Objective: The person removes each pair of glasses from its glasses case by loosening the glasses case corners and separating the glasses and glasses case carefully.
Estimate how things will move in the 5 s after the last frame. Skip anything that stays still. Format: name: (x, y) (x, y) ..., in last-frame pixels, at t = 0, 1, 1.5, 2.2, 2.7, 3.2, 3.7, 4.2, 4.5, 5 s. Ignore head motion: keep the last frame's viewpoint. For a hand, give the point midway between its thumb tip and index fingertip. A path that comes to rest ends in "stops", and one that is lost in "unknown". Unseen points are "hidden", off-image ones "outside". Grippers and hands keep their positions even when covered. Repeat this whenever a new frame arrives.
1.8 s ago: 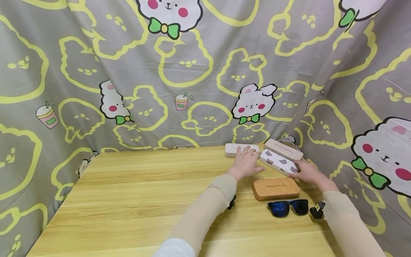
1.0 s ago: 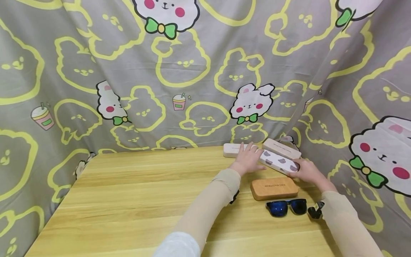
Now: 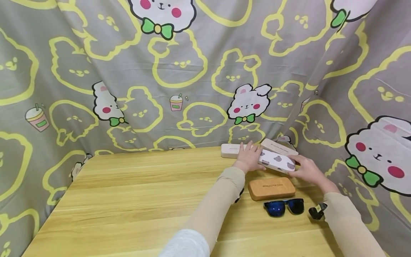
white glasses case with bear pattern: (276, 161) (273, 160) (267, 160) (254, 159) (243, 162) (230, 166) (223, 173) (222, 180) (224, 183) (227, 188)
right hand: (290, 165) (288, 164) (281, 164) (269, 162) (258, 164) (244, 167) (238, 174) (236, 180) (237, 184) (240, 188)

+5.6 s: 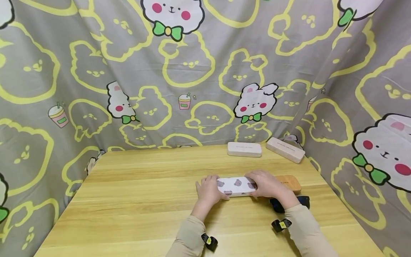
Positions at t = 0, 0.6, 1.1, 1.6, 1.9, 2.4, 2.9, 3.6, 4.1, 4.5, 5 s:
right hand: (248, 187) (248, 188) (246, 186) (237, 186) (236, 187) (236, 189) (236, 188) (236, 186) (236, 185) stops

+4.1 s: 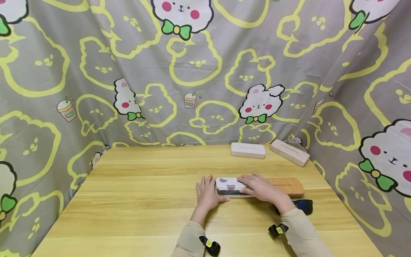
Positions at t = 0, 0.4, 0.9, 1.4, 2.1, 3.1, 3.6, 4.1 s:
right hand: (240, 186) (239, 184) (239, 183) (239, 183) (240, 177) (241, 175) (238, 178) (236, 184)

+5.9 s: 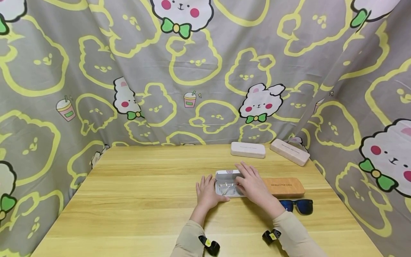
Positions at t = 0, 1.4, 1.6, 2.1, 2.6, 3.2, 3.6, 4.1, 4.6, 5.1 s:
thin wire-frame clear glasses: (236, 188) (239, 189) (241, 190) (244, 195) (247, 203) (247, 206) stops
right hand: (238, 187) (242, 186) (244, 187) (249, 193) (249, 200) (249, 203) (250, 203) (251, 204) (250, 203) (248, 193)

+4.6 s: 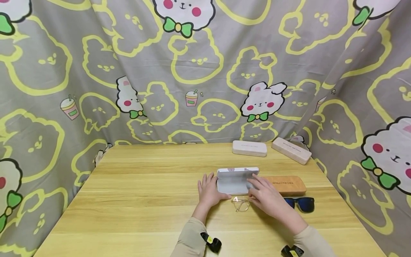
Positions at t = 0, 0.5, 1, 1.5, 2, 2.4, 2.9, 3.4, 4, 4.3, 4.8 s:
right hand: (251, 201) (249, 191) (247, 182) (244, 173) (241, 168) (240, 167) (239, 165) (239, 166) (239, 173) (239, 174) (240, 180)

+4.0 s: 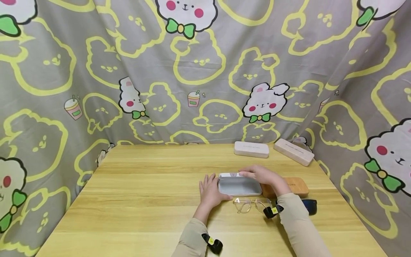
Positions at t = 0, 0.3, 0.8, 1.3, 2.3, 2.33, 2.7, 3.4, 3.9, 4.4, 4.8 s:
left hand: (226, 189) (227, 189) (227, 189) (227, 189) (227, 190) (227, 190) (227, 189) (224, 182) (225, 170) (234, 157) (241, 145)
right hand: (240, 174) (241, 175) (241, 181) (241, 185) (241, 188) (241, 188) (242, 185) (249, 174) (256, 167) (265, 153) (264, 144)

